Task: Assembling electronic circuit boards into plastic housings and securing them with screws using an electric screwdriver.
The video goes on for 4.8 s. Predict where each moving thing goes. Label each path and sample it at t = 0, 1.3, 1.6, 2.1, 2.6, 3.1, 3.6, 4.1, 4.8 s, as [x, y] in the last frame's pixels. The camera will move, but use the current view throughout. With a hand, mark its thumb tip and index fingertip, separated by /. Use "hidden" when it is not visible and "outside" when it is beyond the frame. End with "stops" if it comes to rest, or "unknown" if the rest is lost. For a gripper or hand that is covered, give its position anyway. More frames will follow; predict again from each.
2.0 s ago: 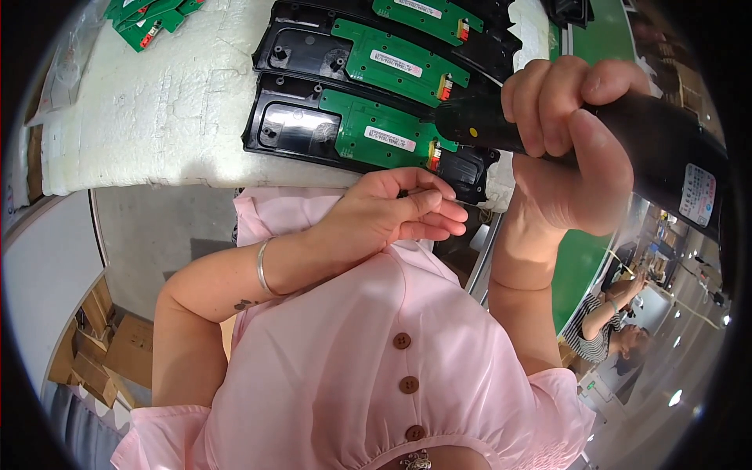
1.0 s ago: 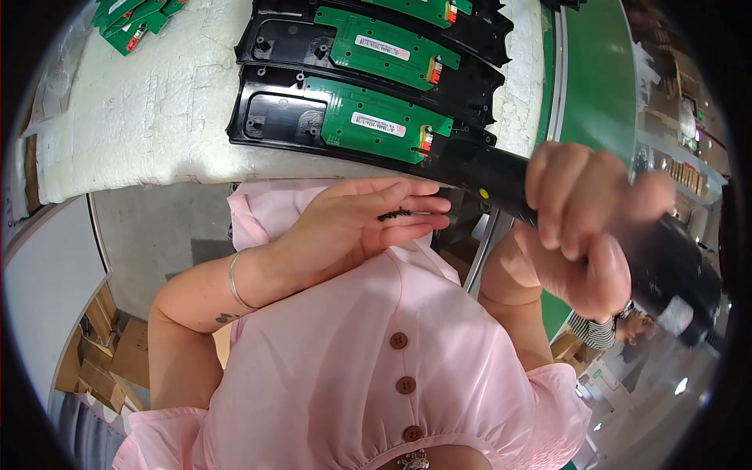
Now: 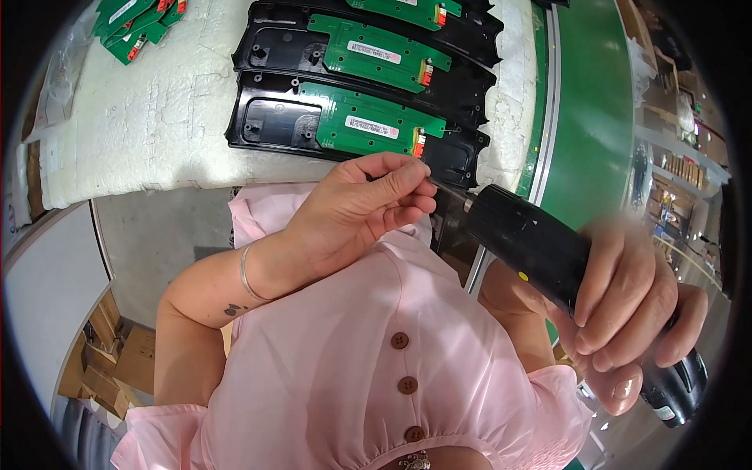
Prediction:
black electric screwdriver: [570, 268] [583, 145] [589, 196] [565, 250] [531, 73] [491, 30] [575, 232] [439, 38] [530, 190]
handful of small black screws: [374, 179] [375, 181] [375, 175] [388, 200] [385, 207] [354, 179] [362, 192] [371, 207] [322, 170]
left hand: [404, 162]/[422, 169] [416, 184]/[426, 181] [413, 165]/[426, 160] [393, 157]/[421, 169] [388, 169]/[413, 181] [392, 162]/[413, 162] [355, 129]/[369, 142] [364, 159]/[412, 160] [310, 118]/[340, 130]
right hand: [601, 384]/[659, 350] [594, 142]/[610, 98] [616, 266]/[681, 207] [600, 373]/[675, 332] [560, 67]/outside [479, 34]/outside unknown

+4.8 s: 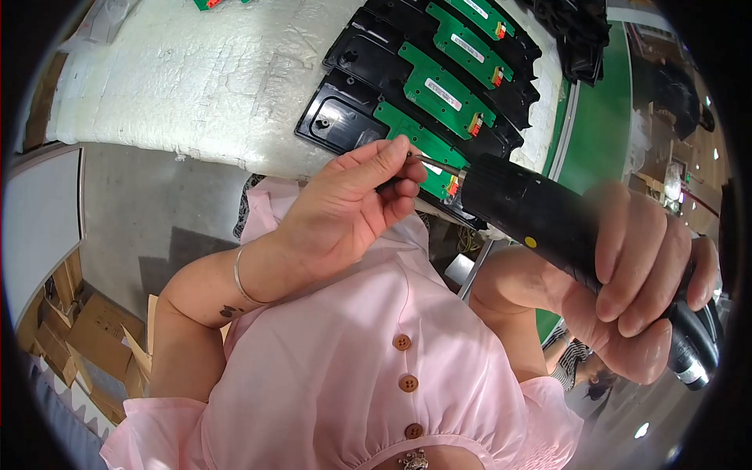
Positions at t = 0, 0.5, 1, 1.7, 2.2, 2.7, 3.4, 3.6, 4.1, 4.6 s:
black electric screwdriver: [576, 239] [569, 248] [558, 180] [538, 90] [586, 237] [559, 270] [559, 197] [556, 190] [622, 179] [555, 174]
handful of small black screws: [388, 186] [389, 186] [391, 186] [390, 188] hidden hidden [420, 216] [421, 211] [409, 213] hidden
left hand: [391, 137]/[412, 155] [406, 148]/[416, 166] [400, 145]/[432, 157] [430, 189]/[441, 190] [399, 152]/[416, 155] [402, 166]/[412, 177] [444, 186]/[457, 198] [444, 185]/[457, 195] [419, 181]/[438, 189] unknown
right hand: [645, 349]/[689, 303] [629, 357]/[674, 301] [621, 263]/[681, 225] [550, 107]/[540, 23] [654, 346]/[694, 298] [608, 375]/[640, 335] [574, 215]/[609, 158] [559, 207]/[591, 159] [674, 199]/[681, 157] [562, 153]/[557, 145]

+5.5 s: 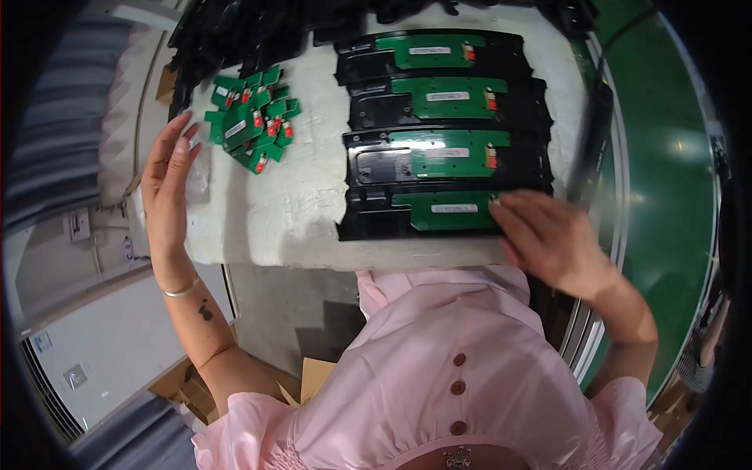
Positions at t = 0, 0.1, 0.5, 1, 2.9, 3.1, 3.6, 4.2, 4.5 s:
black housing with fitted circuit board: [441, 214] [446, 191] [463, 204] [464, 179] hidden hidden hidden hidden hidden
black housing with fitted circuit board: [444, 157] [449, 159] [459, 174] [455, 153] hidden hidden hidden hidden hidden
black housing with fitted circuit board: [447, 102] [447, 102] [439, 105] [430, 80] hidden hidden hidden hidden hidden
black plastic housing: hidden hidden hidden hidden outside [404, 43] [473, 170] [466, 201] [466, 201]
black plastic housing: hidden hidden hidden hidden hidden hidden [193, 26] outside [381, 35]
left hand: [184, 136]/[191, 113] [249, 126]/[258, 93] [449, 211]/[474, 157] [453, 191]/[471, 140] [222, 9]/[224, 11] [369, 96]/[375, 84] [199, 5]/[194, 14] [215, 19]/[205, 24] [331, 82]/[305, 26]
right hand: [512, 234]/[508, 203] [522, 190]/[520, 167] [490, 117]/[479, 90] [465, 76]/[445, 27] [709, 220]/[712, 208] [590, 112]/[568, 51] [504, 169]/[486, 143] [425, 66]/[410, 37] [423, 14]/[407, 4]

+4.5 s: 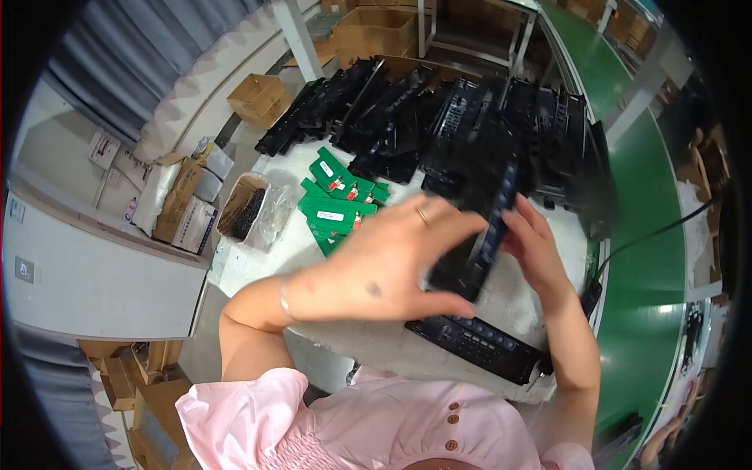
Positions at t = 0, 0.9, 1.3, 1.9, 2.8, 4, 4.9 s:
black plastic housing: [479, 344] [479, 344] [474, 348] [464, 365] stops
black plastic housing: [476, 217] [486, 307] [488, 308] [474, 328] stops
black plastic housing: hidden [475, 148] [515, 239] [480, 272] [481, 290] stops
black plastic housing: hidden hidden hidden hidden [303, 113] [505, 253] [504, 241]
blue-grey rubber button strip: hidden hidden hidden hidden [545, 252] [540, 298] [525, 254]
left hand: [454, 256]/[460, 213] [427, 197]/[428, 131] [456, 321]/[472, 282] [444, 271]/[455, 241] [311, 115]/[293, 100] [482, 258]/[500, 233] [499, 257]/[507, 252]
right hand: [506, 214]/[497, 193] [501, 217]/[490, 194] [536, 247]/[530, 227] [503, 276]/[507, 268] [557, 266]/[558, 268] [545, 306]/[544, 277] [548, 248]/[546, 239]

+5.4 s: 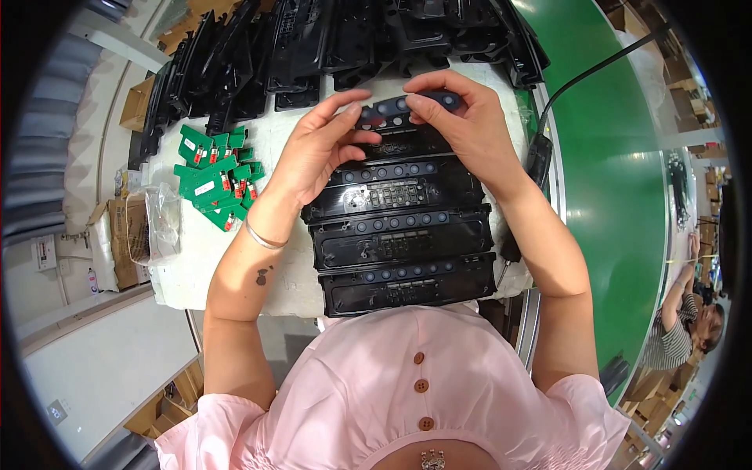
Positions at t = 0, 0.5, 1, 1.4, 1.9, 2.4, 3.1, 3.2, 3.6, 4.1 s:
blue-grey rubber button strip: [402, 109] [386, 121] [393, 119] stops
stack of green circuit boards: [214, 181] [214, 181] [214, 181] [214, 181] [214, 181] [214, 181] [198, 192] [184, 175] [213, 165] [193, 137]
left hand: [351, 107]/[365, 95] [356, 125]/[356, 115] [352, 124]/[363, 115] [327, 127]/[334, 117] [287, 158]/[294, 129] [294, 246]/[288, 211] [230, 240]/[213, 222] [232, 239]/[211, 220] [239, 245]/[218, 225] [235, 240]/[215, 222]
right hand: [415, 101]/[410, 93] [417, 111]/[417, 99] [435, 120]/[424, 107] [461, 115]/[447, 106] [502, 141]/[490, 120] [508, 193]/[503, 163] [219, 202]/[207, 172] [203, 195]/[197, 163] [210, 197]/[202, 174] [196, 155]/[196, 131]

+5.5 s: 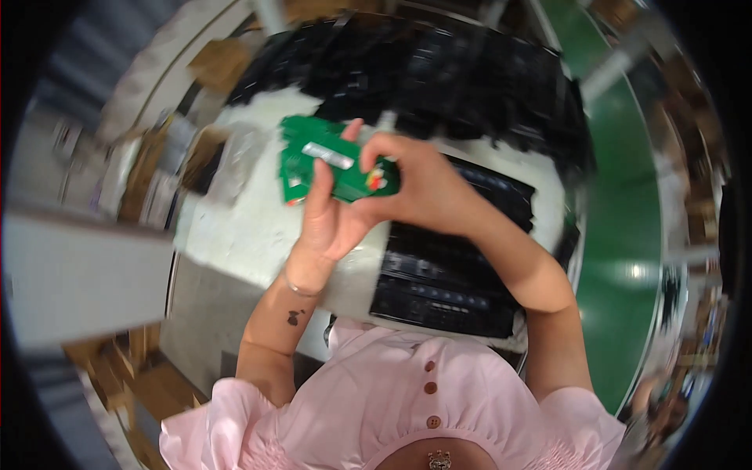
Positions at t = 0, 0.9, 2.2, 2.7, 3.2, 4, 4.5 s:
stack of green circuit boards: [327, 164] [408, 166] [376, 129] [377, 130] [381, 133] [380, 140] [396, 143]
green circuit board: [338, 157] [464, 143] [455, 182] stops
left hand: [314, 156]/[358, 131] [404, 161]/[420, 143] [382, 134]/[392, 106] [384, 133]/[394, 108] [387, 136]/[397, 114] [389, 144]/[399, 120] [395, 152]/[401, 122]
right hand: [366, 199]/[380, 166] [491, 214]/[507, 182] [489, 200]/[488, 185] [491, 199]/[490, 187] [490, 199]/[489, 188] [493, 198]/[492, 182] [644, 325]/[667, 316]

